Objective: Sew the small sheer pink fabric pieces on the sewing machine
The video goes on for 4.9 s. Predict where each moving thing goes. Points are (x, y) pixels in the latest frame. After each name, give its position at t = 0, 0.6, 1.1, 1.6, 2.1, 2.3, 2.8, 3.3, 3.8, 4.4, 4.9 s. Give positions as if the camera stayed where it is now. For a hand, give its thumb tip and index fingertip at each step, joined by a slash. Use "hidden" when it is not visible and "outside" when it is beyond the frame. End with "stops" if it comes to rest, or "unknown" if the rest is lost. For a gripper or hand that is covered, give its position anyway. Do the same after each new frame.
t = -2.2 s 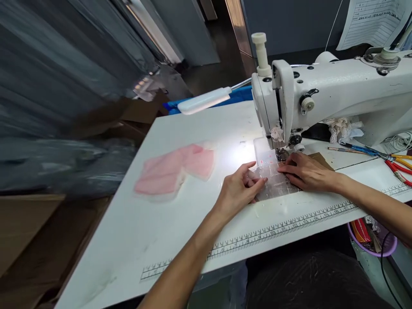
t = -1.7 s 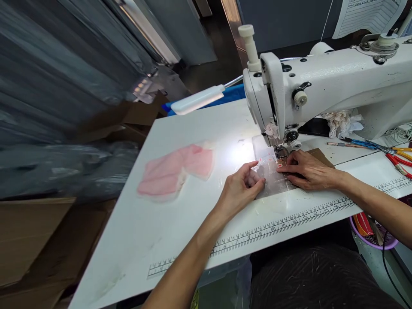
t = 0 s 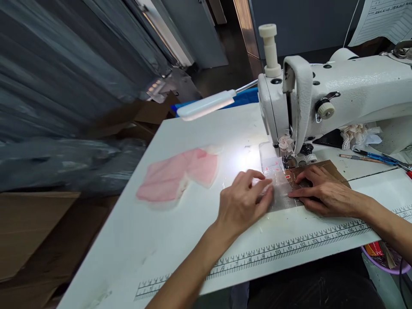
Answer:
small sheer pink fabric piece: (278, 188) (283, 184) (282, 184) (282, 185) (283, 183) (283, 182) (286, 182) (285, 179) (284, 174) (282, 175) (280, 175)
left hand: (268, 183)/(269, 180) (280, 176)/(283, 169) (280, 176)/(284, 166) (281, 177)/(285, 165) (283, 177)/(284, 166) (282, 176)/(284, 166) (284, 179)/(284, 180) (284, 180)/(284, 174) (284, 188)/(286, 189) (278, 184)/(282, 187) (282, 188)/(284, 191)
right hand: (301, 199)/(286, 197) (297, 187)/(283, 186) (294, 186)/(282, 182) (295, 184)/(282, 182) (295, 184)/(284, 180) (295, 184)/(283, 180) (295, 183)/(284, 174) (295, 184)/(283, 175) (303, 172)/(293, 168) (298, 172)/(290, 172) (296, 179)/(284, 172)

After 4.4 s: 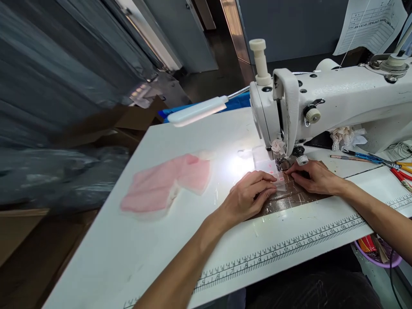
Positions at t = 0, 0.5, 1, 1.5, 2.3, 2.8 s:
small sheer pink fabric piece: (277, 179) (275, 178) (276, 178) (275, 174) (273, 169) (267, 162)
left hand: (273, 187)/(277, 190) (277, 190)/(279, 193) (277, 203)/(280, 200) (277, 199)/(280, 189) (278, 193)/(279, 175) (278, 189)/(277, 171)
right hand: (292, 175)/(285, 175) (290, 181)/(279, 175) (293, 184)/(280, 183) (288, 181)/(279, 176) (288, 180)/(277, 175) unknown

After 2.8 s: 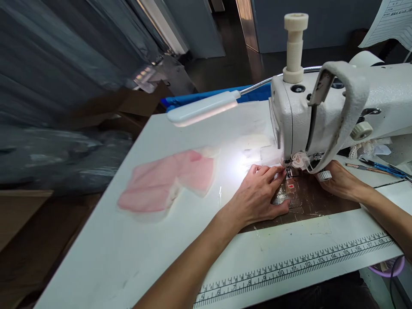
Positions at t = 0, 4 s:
left hand: (288, 198)/(286, 176) (125, 183)/(132, 171)

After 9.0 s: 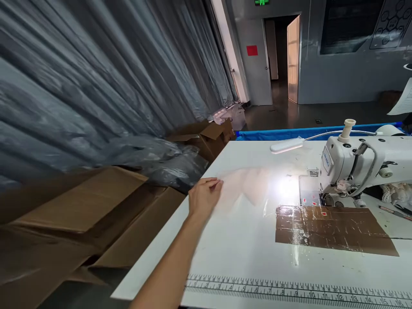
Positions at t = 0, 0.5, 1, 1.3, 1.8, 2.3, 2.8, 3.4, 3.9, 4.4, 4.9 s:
small sheer pale peach fabric piece: (227, 185) (228, 183) (273, 211) (322, 248) (342, 235) (343, 232) (348, 233) (357, 206) (363, 212) (344, 221) (312, 219)
left hand: (221, 182)/(222, 184) (217, 179)/(219, 179) (272, 204)/(276, 204) outside/(347, 266) (285, 170)/(283, 170) (291, 171)/(288, 162) (314, 237)/(323, 238) (310, 207)/(313, 195) unknown

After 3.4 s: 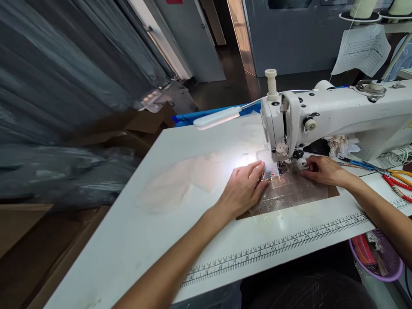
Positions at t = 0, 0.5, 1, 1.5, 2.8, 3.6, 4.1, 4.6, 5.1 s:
small sheer pale peach fabric piece: (308, 167) (310, 171) (294, 183) (268, 189) (269, 191) (273, 190) (275, 188) stops
right hand: (301, 173)/(308, 172) (303, 173)/(308, 177) (282, 175)/(287, 179) (286, 189)/(277, 186) (289, 187)/(279, 186) (293, 186)/(280, 187) (294, 183)/(280, 182) stops

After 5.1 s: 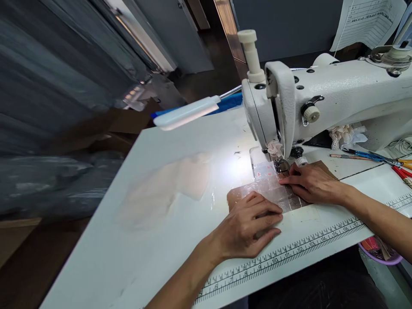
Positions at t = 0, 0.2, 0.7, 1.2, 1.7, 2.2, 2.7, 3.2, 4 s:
left hand: (280, 226)/(286, 222) (281, 225)/(283, 226) (278, 223)/(282, 224) (279, 221)/(282, 223) (271, 197)/(275, 191) (274, 177)/(273, 168) (273, 180)/(274, 170) (274, 182)/(278, 170) (274, 183)/(279, 170)
right hand: (291, 185)/(278, 183) (293, 183)/(277, 183) (295, 184)/(277, 183) (296, 187)/(280, 192) (296, 192)/(281, 199) (289, 185)/(279, 187) stops

